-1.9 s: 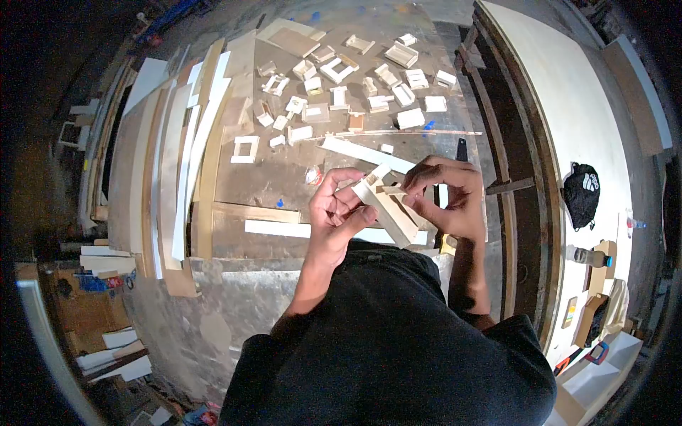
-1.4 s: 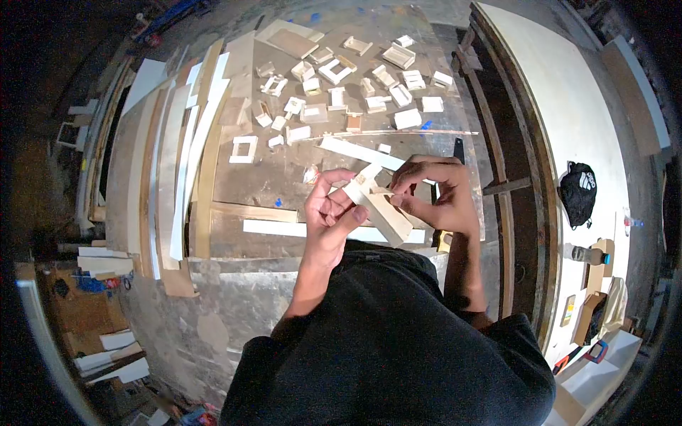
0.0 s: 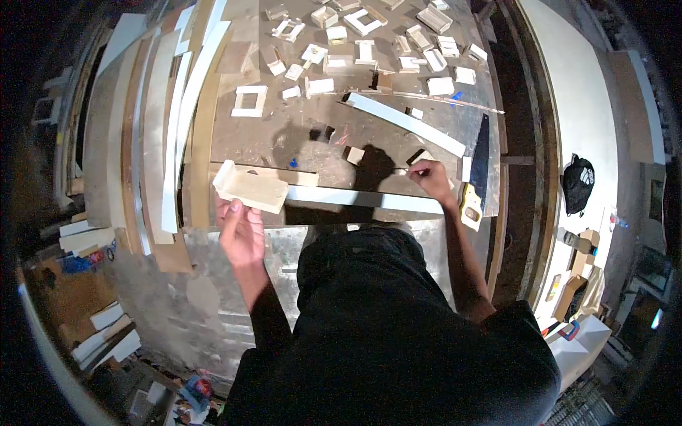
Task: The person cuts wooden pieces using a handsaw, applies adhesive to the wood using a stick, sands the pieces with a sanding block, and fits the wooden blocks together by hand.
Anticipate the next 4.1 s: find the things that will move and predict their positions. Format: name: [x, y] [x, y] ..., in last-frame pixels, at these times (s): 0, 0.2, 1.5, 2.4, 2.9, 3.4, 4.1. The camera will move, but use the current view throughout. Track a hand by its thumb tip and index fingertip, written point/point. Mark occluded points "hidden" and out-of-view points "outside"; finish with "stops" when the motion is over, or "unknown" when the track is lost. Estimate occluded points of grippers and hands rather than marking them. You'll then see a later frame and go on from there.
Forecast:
L-shaped wooden assembly: [250, 189] [242, 184] [272, 182] [294, 209] [295, 206] [304, 197] [291, 189]
small white-edged wooden block: hidden [398, 172] [312, 206] [343, 237] [323, 246] [319, 250] [320, 224]
small wooden glue stick: [401, 171] [369, 148] stops
left hand: [231, 205]/[226, 180] [224, 196]/[218, 170] [253, 186]/[252, 148] [280, 216]/[270, 171] [266, 215]/[273, 178] [270, 197]/[292, 175] [261, 190]/[266, 152]
right hand: [411, 176]/[410, 170] [398, 176]/[400, 164] [317, 217]/[308, 191] [355, 239]/[358, 233] [344, 255]/[346, 239] [344, 253]/[336, 248] [350, 219]/[332, 218]

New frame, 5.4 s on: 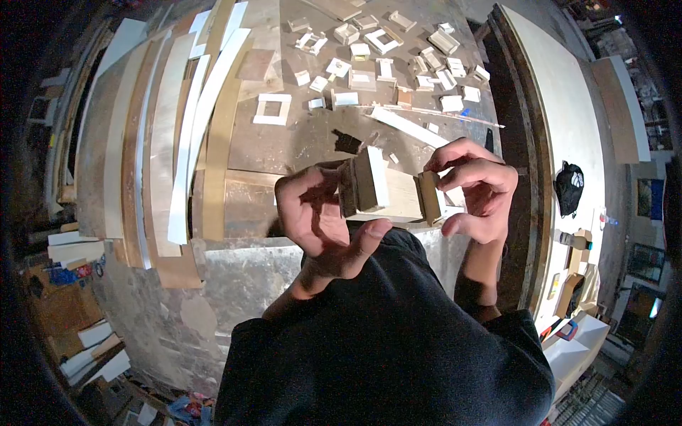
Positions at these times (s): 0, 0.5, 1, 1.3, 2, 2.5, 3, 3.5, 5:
L-shaped wooden assembly: [386, 192] [384, 208] [372, 213] [366, 207] [358, 199] [367, 185] [369, 178] [346, 170] [422, 178]
small white-edged wooden block: [429, 196] [428, 204] [419, 206] [415, 202] [410, 193] [415, 185] [416, 184] [398, 180] [499, 182]
left hand: [379, 218]/[312, 164] [384, 238]/[319, 195] [375, 239]/[307, 198] [370, 238]/[301, 193] [363, 229]/[295, 185] [370, 217]/[306, 172] [374, 211]/[316, 167] [353, 205]/[299, 159] [414, 187]/[411, 170]
right hand: [442, 242]/[442, 187] [435, 235]/[439, 194] [428, 236]/[430, 194] [423, 234]/[425, 189] [415, 230]/[417, 181] [418, 212]/[422, 172] [416, 210]/[424, 168] [398, 208]/[405, 164] [500, 193]/[501, 177]

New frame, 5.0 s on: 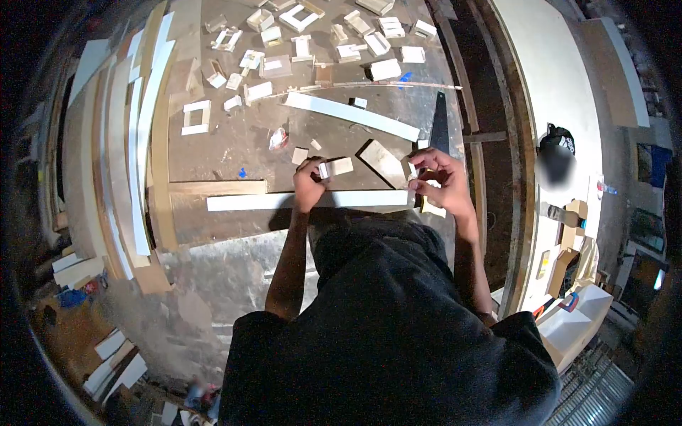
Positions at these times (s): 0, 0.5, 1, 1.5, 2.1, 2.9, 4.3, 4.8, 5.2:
small white-edged wooden block: [409, 170] [406, 172] [349, 152] [346, 150] [351, 150] [381, 177] [431, 183] [488, 186] [499, 175]
left hand: [331, 177]/[324, 160] [332, 182]/[320, 161] [333, 185]/[324, 163] [330, 181]/[323, 164] [334, 197]/[310, 180] [360, 181]/[360, 163] [433, 201]/[432, 176] [480, 199]/[475, 171] [490, 182]/[490, 163]
right hand: [412, 185]/[413, 163] [406, 185]/[406, 169] [352, 174]/[345, 155] [349, 172]/[341, 161] [353, 155]/[349, 142] [387, 176]/[380, 164] [448, 183]/[459, 164] [427, 212]/[431, 198] [443, 207]/[447, 201]

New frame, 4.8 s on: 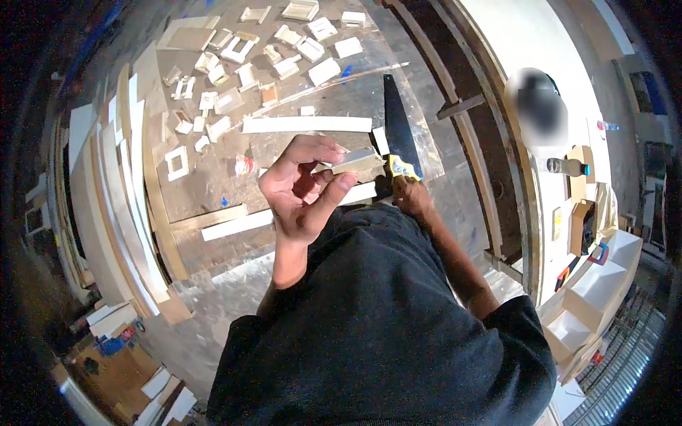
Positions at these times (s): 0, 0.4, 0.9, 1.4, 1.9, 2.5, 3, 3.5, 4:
small white-edged wooden block: [357, 164] [378, 147] [429, 136] [437, 129] [437, 132] hidden hidden hidden [435, 132]
yellow-handled handsaw: [399, 133] [400, 134] [483, 143] [435, 123] [434, 121] [470, 133] [465, 135] [459, 127] [462, 120]
left hand: [350, 181]/[333, 155] [368, 158]/[360, 139] [427, 139]/[426, 136] [434, 132]/[434, 130] [422, 115]/[420, 103] [420, 119]/[419, 109] [416, 121]/[416, 110] [425, 116]/[424, 104] [422, 117]/[422, 107]
right hand: [398, 199]/[398, 183] [412, 189]/[414, 182] [480, 167]/[480, 166] [436, 132]/[443, 133] [437, 134]/[442, 133] [489, 143]/[484, 151] [482, 154]/[479, 161] [472, 142]/[473, 149] [477, 132]/[475, 139]

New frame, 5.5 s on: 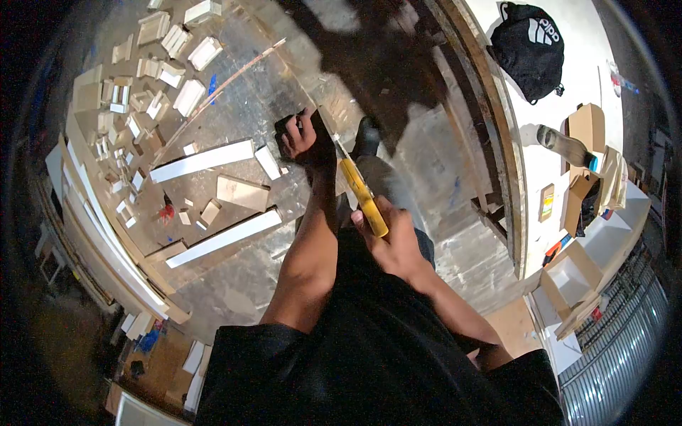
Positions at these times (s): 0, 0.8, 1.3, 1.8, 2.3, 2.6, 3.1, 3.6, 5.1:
yellow-handled handsaw: [347, 166] [347, 168] [341, 160] [352, 178] stops
left hand: [312, 121]/[309, 113] [316, 124]/[310, 112] [318, 124]/[311, 119] [307, 124]/[310, 128] [314, 126]/[315, 127] [315, 127]/[316, 130] [314, 129]/[312, 128] stops
right hand: [355, 213]/[369, 218] [359, 216]/[365, 211] [349, 204]/[357, 204] [359, 224]/[368, 227] [361, 226]/[376, 242] [368, 233]/[374, 230] [361, 238]/[368, 239] [364, 227]/[373, 236] [364, 239]/[371, 239]

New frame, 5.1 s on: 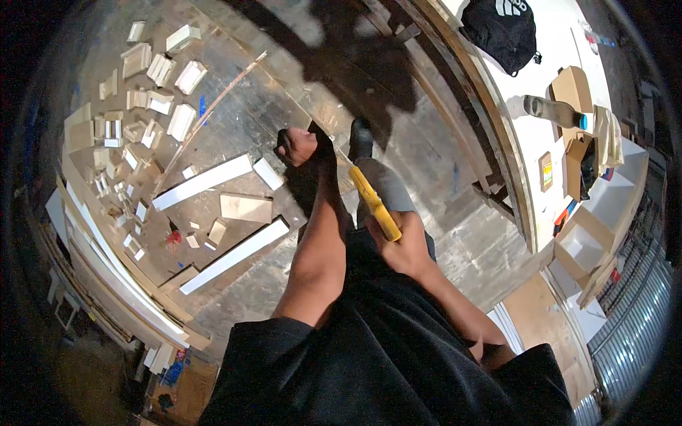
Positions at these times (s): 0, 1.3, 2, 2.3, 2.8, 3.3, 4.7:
small white-edged wooden block: hidden hidden hidden [320, 155] [296, 188] [198, 301] [168, 352]
yellow-handled handsaw: [354, 173] [392, 157] [331, 119] [328, 120] [361, 147] [315, 186] [271, 187]
left hand: [302, 129]/[300, 131] [299, 136]/[302, 135] [293, 138]/[295, 136] [323, 158]/[321, 145] [301, 193]/[298, 179] [203, 305]/[200, 295] [167, 357]/[165, 342]
right hand: [371, 228]/[378, 227] [400, 200]/[404, 206] [326, 148]/[335, 142] [328, 148]/[336, 144] [380, 184]/[381, 178] [344, 240]/[341, 228] [264, 226]/[257, 215]

